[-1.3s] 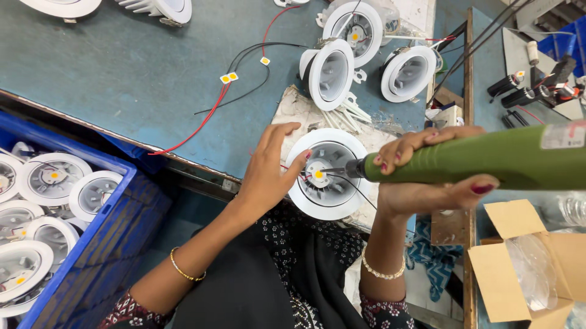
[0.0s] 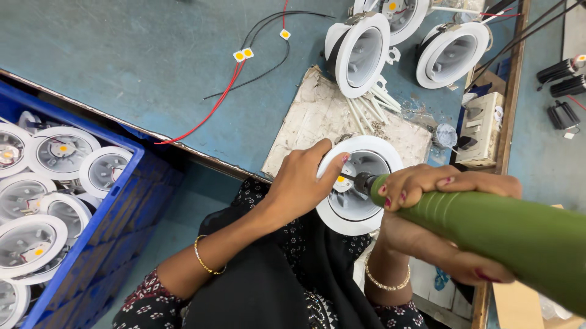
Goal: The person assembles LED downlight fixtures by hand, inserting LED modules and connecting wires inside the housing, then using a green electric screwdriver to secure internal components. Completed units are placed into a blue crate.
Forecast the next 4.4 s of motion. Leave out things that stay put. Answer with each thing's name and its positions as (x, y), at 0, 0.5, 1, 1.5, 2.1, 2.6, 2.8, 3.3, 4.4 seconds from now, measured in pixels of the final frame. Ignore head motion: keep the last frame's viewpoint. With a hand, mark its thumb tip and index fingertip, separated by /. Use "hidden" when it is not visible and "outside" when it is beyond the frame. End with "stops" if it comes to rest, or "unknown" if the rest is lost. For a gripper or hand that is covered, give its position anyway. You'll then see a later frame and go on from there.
green electric screwdriver: (476, 222) (495, 170) (491, 177) (491, 179) (493, 181) (494, 176) (496, 171) (484, 230) (563, 144)
round white LED downlight housing: (359, 185) (362, 172) (358, 173) (359, 173) (358, 173) (358, 170) (357, 170) (355, 183) (344, 160)
left hand: (344, 158)/(327, 162) (349, 145)/(336, 146) (345, 146)/(330, 149) (346, 146)/(332, 146) (345, 148)/(331, 148) (343, 144)/(330, 146) (343, 144)/(330, 147) (338, 157)/(322, 165) (324, 133)/(317, 136)
right hand: (500, 289)/(461, 180) (528, 216)/(499, 139) (560, 252)/(473, 157) (551, 245)/(463, 161) (548, 245)/(464, 164) (542, 241)/(466, 154) (535, 231)/(460, 150) (528, 320)/(461, 204) outside

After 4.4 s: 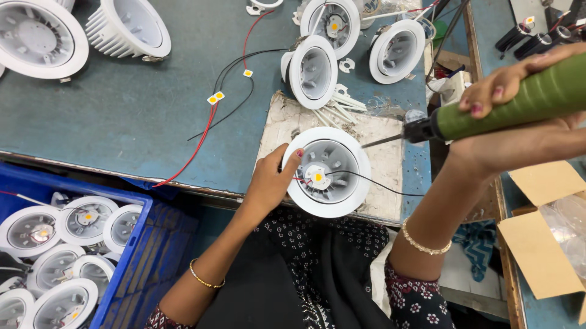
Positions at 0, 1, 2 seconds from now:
green electric screwdriver: (504, 105) outside outside
left hand: (301, 152)/(298, 156) (329, 162)/(328, 131) (330, 159)/(332, 129)
right hand: outside/(517, 84) (333, 149)/(330, 123) (335, 155)/(335, 124)

